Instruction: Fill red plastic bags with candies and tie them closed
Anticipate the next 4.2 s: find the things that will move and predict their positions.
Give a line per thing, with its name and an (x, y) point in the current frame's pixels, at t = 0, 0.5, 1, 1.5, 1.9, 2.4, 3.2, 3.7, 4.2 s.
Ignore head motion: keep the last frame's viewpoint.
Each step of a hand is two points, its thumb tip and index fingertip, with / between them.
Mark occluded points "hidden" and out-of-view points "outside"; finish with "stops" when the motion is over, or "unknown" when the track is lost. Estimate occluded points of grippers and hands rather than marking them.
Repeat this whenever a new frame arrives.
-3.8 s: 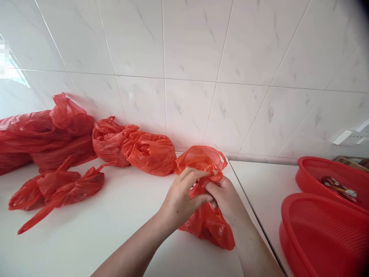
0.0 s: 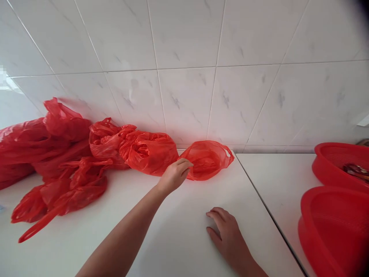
red plastic bag: (203, 165) (205, 160) (211, 193) (203, 195) (201, 187) (212, 187) (231, 201) (214, 204) (224, 209)
left hand: (187, 169)/(193, 166) (203, 156)/(201, 152) (215, 203)/(213, 193) (189, 187)/(191, 187) (173, 178)/(174, 177) (192, 189)/(195, 188) (207, 217)/(206, 193) (204, 200)/(204, 199) (189, 206)/(188, 193)
right hand: (214, 227)/(207, 216) (217, 228)/(208, 218) (224, 208)/(225, 195) (228, 203)/(233, 204) (239, 203)/(244, 201) (207, 213)/(214, 197) (254, 201)/(262, 220) (223, 215)/(225, 212) (257, 200)/(258, 204)

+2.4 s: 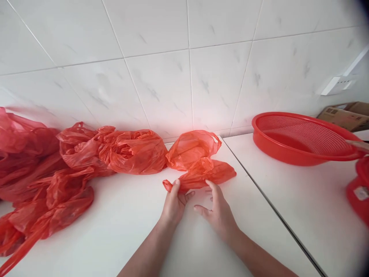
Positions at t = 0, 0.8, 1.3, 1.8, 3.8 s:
red plastic bag: (202, 175) (220, 184) (205, 191) (215, 193) (217, 237)
left hand: (183, 181)/(186, 179) (200, 204)/(196, 182) (195, 189)/(196, 188) (181, 198)/(178, 186) (199, 221)/(196, 207)
right hand: (200, 201)/(206, 183) (241, 179)/(249, 195) (215, 199)/(217, 196) (244, 178)/(244, 181) (228, 220)/(217, 213)

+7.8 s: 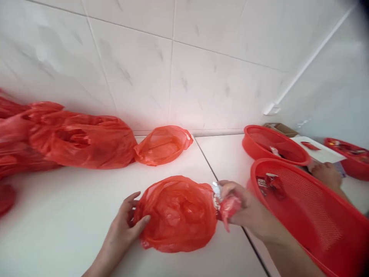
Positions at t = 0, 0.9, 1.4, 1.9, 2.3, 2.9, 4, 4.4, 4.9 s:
red plastic bag: (176, 214) (171, 216) (172, 215) (173, 214) (171, 214) (166, 206) (156, 227) (164, 213) (166, 206)
handful of wrapped candies: (226, 203) (171, 213) (171, 213) (171, 213) (171, 213) hidden hidden hidden hidden
left hand: (147, 212)/(139, 193) (143, 210)/(137, 193) (144, 210)/(137, 193) (143, 209)/(138, 193) (143, 214)/(136, 193) (101, 195)/(93, 174) (160, 172)/(161, 166) (163, 176)/(169, 176) (158, 167)/(154, 173)

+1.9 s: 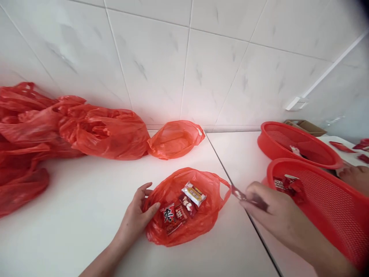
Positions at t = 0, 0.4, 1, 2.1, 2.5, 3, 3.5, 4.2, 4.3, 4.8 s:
red plastic bag: (184, 206) (184, 206) (182, 196) (177, 214) (182, 204) (183, 198) (184, 199) (183, 196) (183, 198) (181, 198)
left hand: (157, 199)/(151, 184) (157, 204)/(150, 184) (123, 183)/(115, 163) (178, 165)/(180, 159) (178, 169)/(184, 170) (173, 160)/(169, 166) (170, 181)/(173, 184) (165, 229)/(159, 174) unknown

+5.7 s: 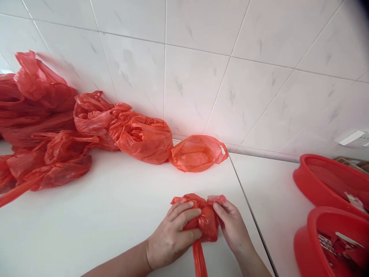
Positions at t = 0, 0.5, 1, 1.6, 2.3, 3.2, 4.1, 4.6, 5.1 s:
red plastic bag: (197, 219) (199, 224) (158, 220) (101, 165) stops
red plastic bag: (198, 153) (198, 153) (198, 153) (198, 153) (204, 185) (215, 244) (214, 220) (216, 220) (218, 222)
handful of red wrapped candies: (340, 248) (340, 248) (340, 248) (340, 248) (340, 248) (340, 248) (325, 241) (319, 238) (317, 237)
left hand: (192, 233)/(202, 235) (192, 257)/(202, 228) (142, 215)/(154, 208) (154, 190)/(161, 176) (186, 211)/(187, 218) (192, 216)/(199, 211) (178, 225)/(177, 195) (183, 230)/(183, 200) (183, 231)/(184, 204)
right hand: (217, 201)/(211, 195) (240, 190)/(228, 187) (237, 190)/(228, 190) (227, 192)/(223, 189) (206, 218)/(198, 211) (220, 215)/(212, 197) unknown

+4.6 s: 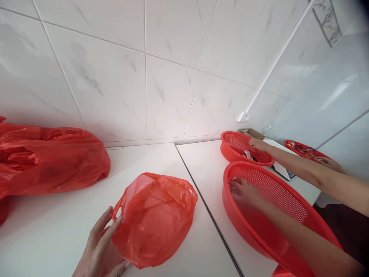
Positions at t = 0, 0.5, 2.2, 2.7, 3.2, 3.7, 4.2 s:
handful of red wrapped candies: (236, 186) (233, 186) (152, 214) stops

